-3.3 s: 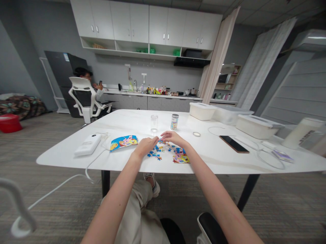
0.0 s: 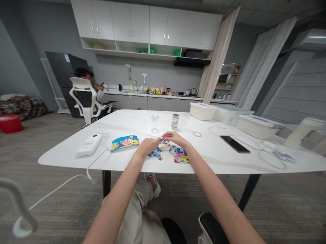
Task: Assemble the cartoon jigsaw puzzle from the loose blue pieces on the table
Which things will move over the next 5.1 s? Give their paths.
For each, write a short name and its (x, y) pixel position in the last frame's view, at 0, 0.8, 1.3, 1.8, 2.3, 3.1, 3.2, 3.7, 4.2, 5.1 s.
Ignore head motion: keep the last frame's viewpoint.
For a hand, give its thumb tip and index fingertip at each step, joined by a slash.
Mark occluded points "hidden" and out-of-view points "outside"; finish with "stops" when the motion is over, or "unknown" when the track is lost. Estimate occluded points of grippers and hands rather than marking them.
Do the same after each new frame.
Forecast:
small blue jigsaw piece: (162, 140) (161, 140) (161, 141) (161, 141) (161, 141) (169, 145) (170, 148) (170, 152) stops
right hand: (163, 140)/(162, 138) (164, 142)/(163, 142) (163, 144)/(162, 142) (163, 144)/(162, 143) (163, 144)/(162, 143) (169, 147)/(167, 146) (171, 150)/(169, 150) (171, 152)/(169, 152) stops

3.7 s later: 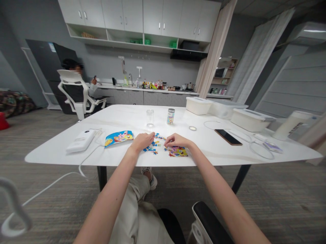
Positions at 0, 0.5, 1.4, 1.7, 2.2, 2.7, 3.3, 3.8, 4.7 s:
right hand: (166, 147)/(164, 147) (167, 147)/(165, 147) (166, 146)/(164, 147) (169, 139)/(165, 138) (167, 141)/(163, 140) (166, 140)/(163, 139) (167, 139)/(164, 139) (166, 140)/(162, 140) (174, 137)/(168, 139)

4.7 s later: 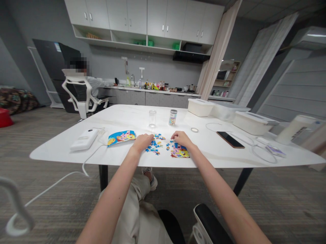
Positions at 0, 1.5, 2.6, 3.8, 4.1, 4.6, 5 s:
left hand: (152, 138)/(151, 139) (151, 136)/(146, 138) (165, 146)/(163, 142) (164, 143)/(161, 149) (163, 146)/(162, 149) (155, 141)/(155, 144) (154, 144)/(155, 145)
right hand: (176, 137)/(170, 140) (171, 140)/(168, 141) (167, 141)/(167, 140) (167, 145)/(165, 144) (167, 149)/(166, 147) (168, 146)/(166, 144) (167, 145)/(168, 145)

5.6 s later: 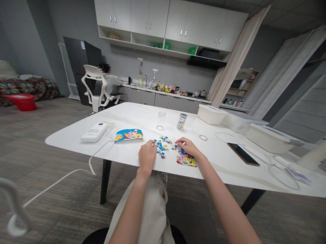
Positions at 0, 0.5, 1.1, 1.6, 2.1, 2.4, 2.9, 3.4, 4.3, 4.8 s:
blue edge jigsaw piece: hidden hidden hidden (169, 142) (169, 143) (171, 143) (173, 153) (174, 156) (176, 160) (176, 160)
left hand: (153, 145)/(155, 143) (152, 147)/(152, 150) (156, 152)/(154, 151) (154, 150)/(151, 147) (153, 149)/(151, 146) (153, 149)/(152, 146) (168, 158)/(169, 153) (173, 160)/(172, 159) (175, 162)/(175, 163) (175, 162)/(176, 163)
right hand: (177, 143)/(175, 144) (177, 147)/(175, 147) (175, 149)/(173, 147) (174, 144)/(172, 142) (170, 145)/(169, 144) (173, 145)/(172, 145) (174, 154)/(172, 151) (175, 154)/(172, 152) (175, 149)/(175, 150) (176, 154)/(176, 154)

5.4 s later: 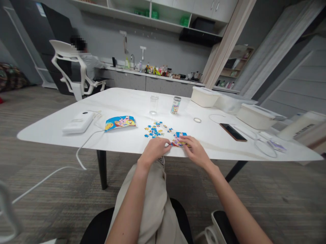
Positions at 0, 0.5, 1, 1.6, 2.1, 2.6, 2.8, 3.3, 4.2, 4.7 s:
left hand: (170, 146)/(171, 146) (171, 145)/(170, 145) (171, 146)/(169, 146) (170, 146)/(169, 145) (169, 147)/(170, 144) (170, 147)/(170, 144) (170, 146)/(170, 145) (170, 147)/(170, 144) (169, 147)/(171, 142) (168, 145)/(168, 136)

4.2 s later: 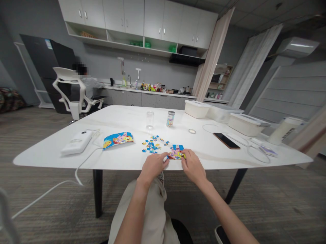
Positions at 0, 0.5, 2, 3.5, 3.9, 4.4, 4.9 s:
left hand: (167, 160)/(169, 155) (166, 159)/(165, 149) (170, 139)/(168, 139) (172, 143)/(170, 145) stops

